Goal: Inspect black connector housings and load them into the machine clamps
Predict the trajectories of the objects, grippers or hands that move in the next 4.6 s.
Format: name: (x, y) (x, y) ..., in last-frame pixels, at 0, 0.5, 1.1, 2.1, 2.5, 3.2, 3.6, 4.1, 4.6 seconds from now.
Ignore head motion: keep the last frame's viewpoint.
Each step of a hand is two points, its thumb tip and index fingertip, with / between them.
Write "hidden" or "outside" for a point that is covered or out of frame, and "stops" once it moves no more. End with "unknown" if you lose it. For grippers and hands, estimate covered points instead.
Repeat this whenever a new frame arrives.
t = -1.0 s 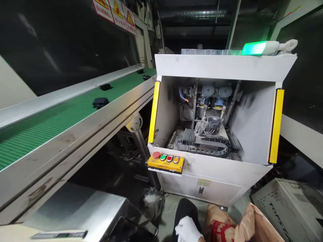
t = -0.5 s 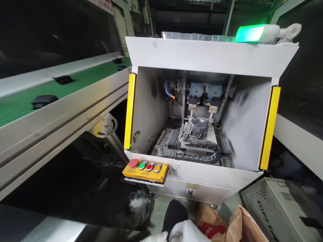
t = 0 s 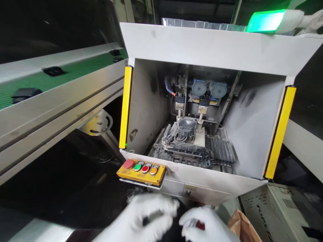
black connector housing: (180, 99) (179, 98) (179, 96) (132, 193) hidden hidden hidden hidden hidden
black connector housing: (204, 101) (202, 100) (202, 94) (195, 160) outside hidden hidden hidden hidden
left hand: (171, 218)/(173, 211) (185, 103)/(182, 101) (186, 101)/(185, 98) (132, 179)/(139, 178) outside unknown
right hand: (184, 229)/(181, 221) (200, 104)/(202, 102) (197, 95)/(199, 94) (199, 149)/(192, 151) outside unknown

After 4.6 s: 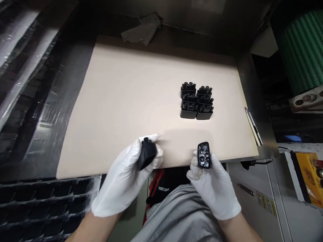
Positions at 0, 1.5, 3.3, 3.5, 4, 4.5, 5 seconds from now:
black connector housing: (146, 154) (111, 129) hidden hidden hidden hidden hidden
black connector housing: (204, 155) (145, 128) hidden hidden hidden hidden hidden
black connector housing: (189, 110) (193, 104) outside hidden outside outside outside
black connector housing: (204, 112) (205, 110) outside hidden outside outside outside
left hand: (143, 137)/(157, 138) (195, 122)/(195, 105) outside unknown
right hand: (211, 153)/(199, 152) (205, 119)/(209, 107) outside unknown

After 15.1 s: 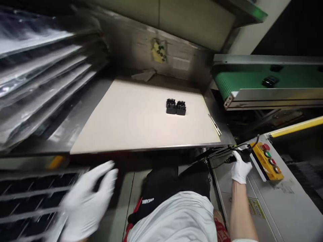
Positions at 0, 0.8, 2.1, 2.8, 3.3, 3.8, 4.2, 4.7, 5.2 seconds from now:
black connector housing: (270, 81) (270, 81) outside (261, 155) (208, 149) (180, 154) (184, 153) (204, 142) (210, 133)
black connector housing: (276, 68) (276, 68) (276, 68) (274, 65) (188, 138) (159, 153) (166, 149) (190, 134) (198, 125)
black air blow gun: (241, 156) (214, 151) (214, 151) (214, 151) (214, 151) (214, 151) (214, 151) hidden hidden
right hand: (233, 151)/(235, 149) (216, 171)/(216, 168) (305, 80)/(307, 71) (264, 152)/(267, 145) (207, 157)/(206, 146) (172, 160)/(174, 148) (173, 157)/(178, 145) (194, 143)/(201, 135) (203, 133)/(208, 125)

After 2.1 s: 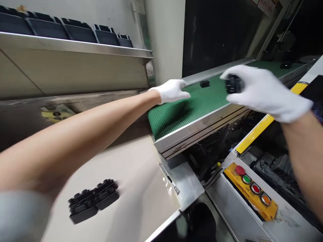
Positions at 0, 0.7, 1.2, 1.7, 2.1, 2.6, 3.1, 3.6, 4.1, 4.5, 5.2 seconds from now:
black connector housing: (234, 85) (237, 202) outside outside outside outside (137, 233) outside outside outside outside
black connector housing: (204, 84) (204, 80) outside outside outside outside outside outside outside outside outside
left hand: (188, 97)/(186, 86) (201, 81)/(204, 77) outside unknown
right hand: (226, 96)/(223, 84) (238, 197)/(238, 175) outside outside outside outside outside/(134, 216) outside/(148, 224) outside outside/(143, 233) outside/(138, 234)

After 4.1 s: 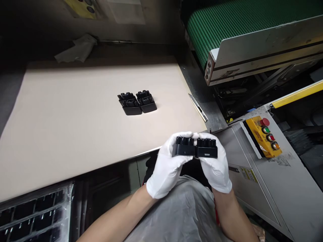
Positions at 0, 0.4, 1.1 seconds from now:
black connector housing: (207, 149) (195, 150) (186, 151)
black connector housing: (184, 147) (182, 150) (172, 151)
left hand: (196, 155)/(189, 135) (190, 151)/(188, 132) (178, 158)/(174, 130)
right hand: (196, 151)/(201, 136) (195, 153)/(191, 130) (183, 156)/(185, 131)

